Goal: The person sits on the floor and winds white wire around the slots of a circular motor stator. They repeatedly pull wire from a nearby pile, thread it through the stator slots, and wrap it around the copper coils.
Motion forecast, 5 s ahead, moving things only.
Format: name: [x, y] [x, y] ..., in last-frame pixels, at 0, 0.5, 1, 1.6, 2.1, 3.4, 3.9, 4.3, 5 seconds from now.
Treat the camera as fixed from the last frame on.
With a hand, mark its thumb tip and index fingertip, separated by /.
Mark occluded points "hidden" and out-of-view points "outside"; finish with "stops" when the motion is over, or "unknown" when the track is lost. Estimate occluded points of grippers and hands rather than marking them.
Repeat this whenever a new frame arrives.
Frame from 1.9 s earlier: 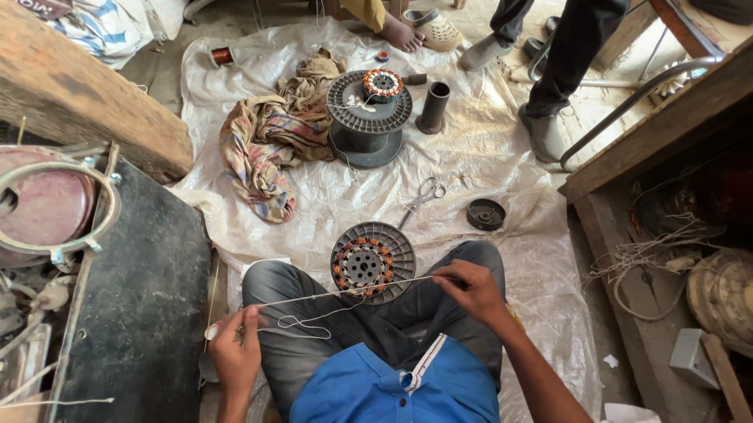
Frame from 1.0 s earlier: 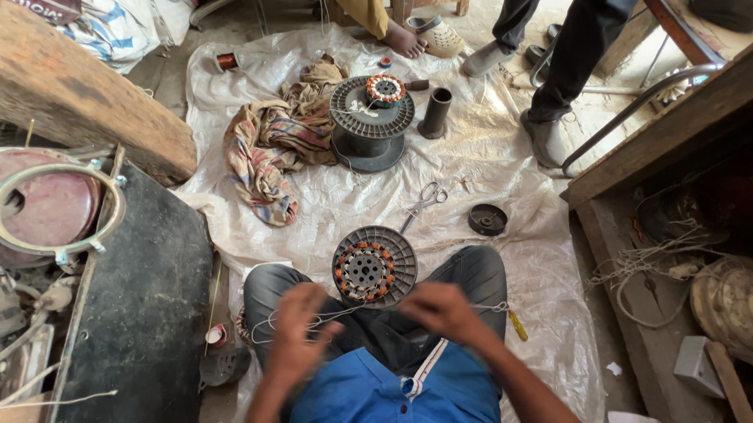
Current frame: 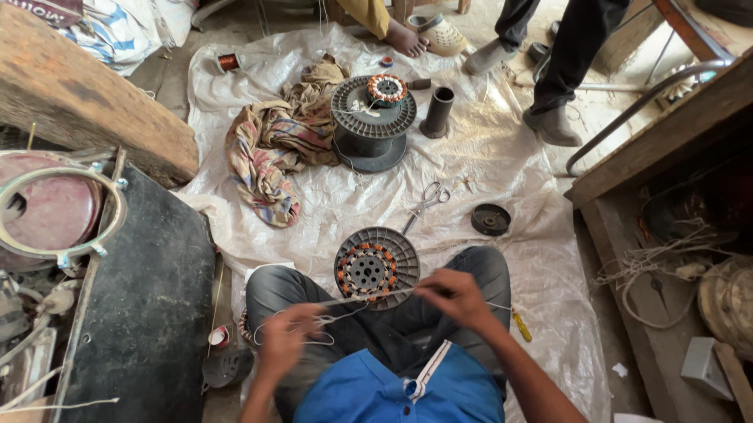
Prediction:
white string: [347, 302] [300, 319] [327, 319] [317, 316] [292, 322] [295, 321] [293, 319] [293, 320] [289, 315]
left hand: [311, 316]/[319, 306] [371, 331]/[375, 322] [335, 319]/[318, 290] [293, 310]/[282, 296] [370, 328]/[371, 320] [383, 330]/[379, 323] [377, 331]/[375, 330] [365, 318]/[372, 321] [358, 314]/[355, 312]
right hand: [420, 293]/[419, 287] [386, 320]/[387, 312] [401, 322]/[400, 316] [442, 298]/[441, 292] [398, 325]/[399, 318] [389, 322]/[383, 312] [386, 327]/[383, 319] [395, 319]/[396, 313] [389, 288]/[388, 283]

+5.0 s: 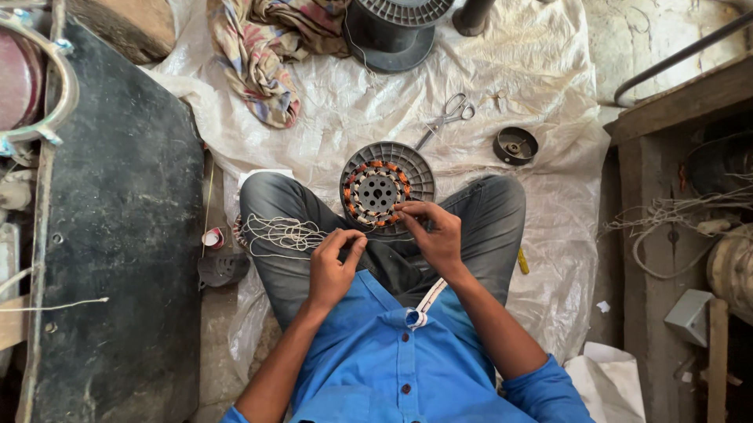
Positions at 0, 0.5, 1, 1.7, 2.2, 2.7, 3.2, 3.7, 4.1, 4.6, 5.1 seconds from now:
left hand: [365, 240]/[361, 237] [366, 241]/[362, 235] [372, 239]/[367, 226] [373, 238]/[367, 225] [377, 238]/[371, 225] [379, 239]/[371, 237] [383, 238]/[382, 232] [388, 245]/[392, 243] [377, 242]/[374, 247] [368, 238]/[375, 245] [369, 244]/[373, 244]
right hand: [402, 216]/[402, 211] [393, 212]/[391, 206] [388, 202]/[391, 198] [386, 200]/[389, 196] [384, 214]/[386, 209] [389, 212]/[391, 206] [392, 229]/[395, 222] [406, 235]/[405, 229] [398, 249]/[401, 241] stops

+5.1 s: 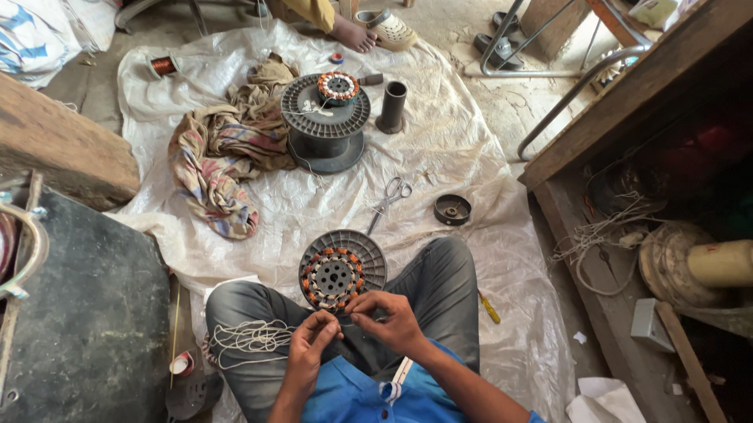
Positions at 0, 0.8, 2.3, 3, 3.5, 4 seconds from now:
left hand: [333, 325]/[338, 324] [333, 322]/[340, 326] [333, 323]/[329, 321] [340, 319]/[330, 310] [342, 319]/[337, 313] [360, 369]/[365, 364]
right hand: [356, 320]/[358, 316] [353, 317]/[354, 312] [347, 289]/[349, 285] [341, 298]/[342, 290] [340, 302]/[339, 290] [355, 358]/[345, 338]

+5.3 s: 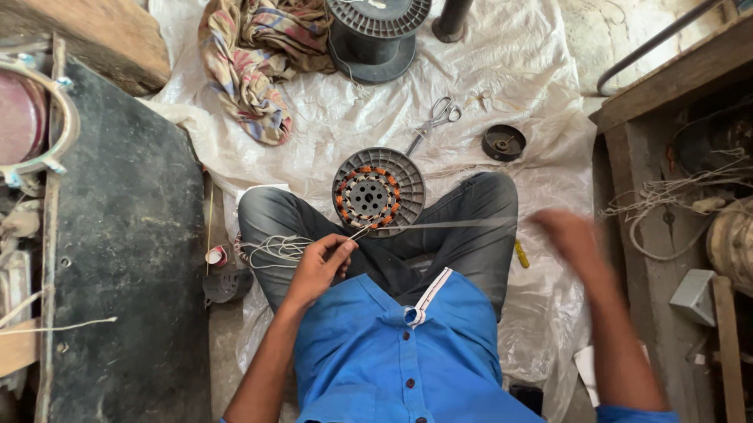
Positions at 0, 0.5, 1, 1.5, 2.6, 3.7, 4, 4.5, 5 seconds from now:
white string: [341, 241] [366, 234] [369, 232] [382, 228] [371, 232] [412, 222] [374, 230] [430, 234] [438, 234]
left hand: [350, 245]/[356, 250] [362, 249]/[368, 255] [359, 251]/[365, 255] [346, 247]/[353, 253] [342, 240]/[351, 243] [351, 243]/[356, 243] [353, 240]/[362, 244] [350, 204]/[342, 174] [358, 233]/[353, 220]
right hand: [541, 222]/[533, 217] [402, 264]/[399, 257] [474, 204]/[482, 183] [628, 171]/[624, 174] [465, 243]/[454, 244] [571, 180]/[561, 179] [401, 244]/[399, 230] [371, 238]/[371, 228] [367, 220]/[365, 214]

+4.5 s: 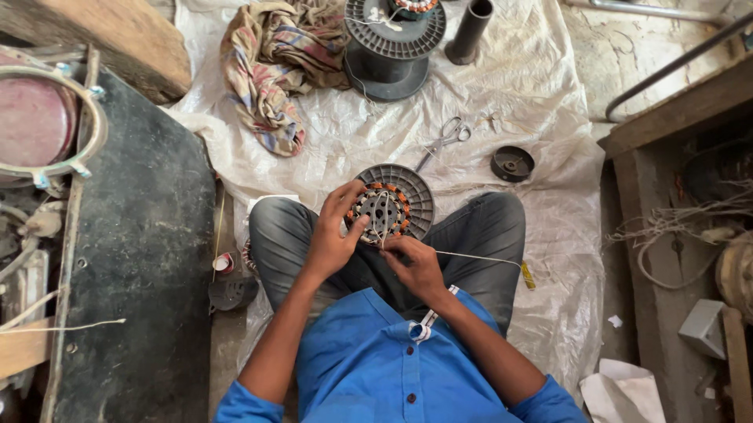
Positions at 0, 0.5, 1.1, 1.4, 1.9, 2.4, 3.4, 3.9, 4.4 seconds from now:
white string: [441, 253] [449, 253] [451, 252] [406, 251] [452, 233] [407, 251] [444, 278] [414, 274] [408, 282]
left hand: [364, 218]/[359, 188] [369, 247]/[365, 234] [375, 251]/[372, 235] [375, 250]/[375, 237] [376, 249]/[374, 236] [379, 249]/[378, 237] [372, 247]/[374, 233] [394, 287]/[394, 279] [383, 298]/[390, 293]
right hand: [382, 253]/[383, 243] [379, 235]/[378, 228] [384, 231]/[387, 222] [404, 259]/[414, 244] [527, 231]/[525, 219] [409, 258]/[411, 256] [376, 281]/[370, 280] [437, 276]/[435, 271] [432, 277]/[431, 270]

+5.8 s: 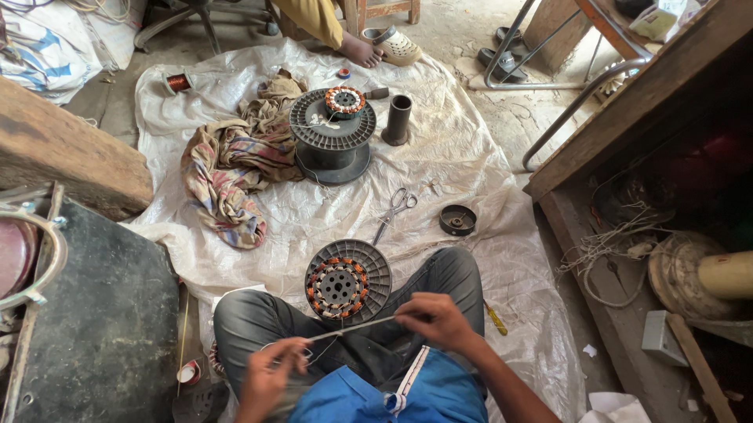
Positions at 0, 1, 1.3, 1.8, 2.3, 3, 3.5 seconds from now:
white string: [347, 329] [282, 348] [315, 312] [279, 344] [269, 346] stops
left hand: [301, 347]/[310, 341] [355, 355]/[351, 343] [254, 323]/[258, 318] [325, 349]/[330, 342] [354, 357]/[354, 346] [359, 342]/[357, 325] [350, 352]/[340, 321]
right hand: [399, 320]/[399, 314] [362, 345]/[362, 337] [406, 295]/[408, 291] [370, 336]/[371, 330] [361, 349]/[361, 341] [365, 335]/[364, 327] [367, 334]/[367, 327]

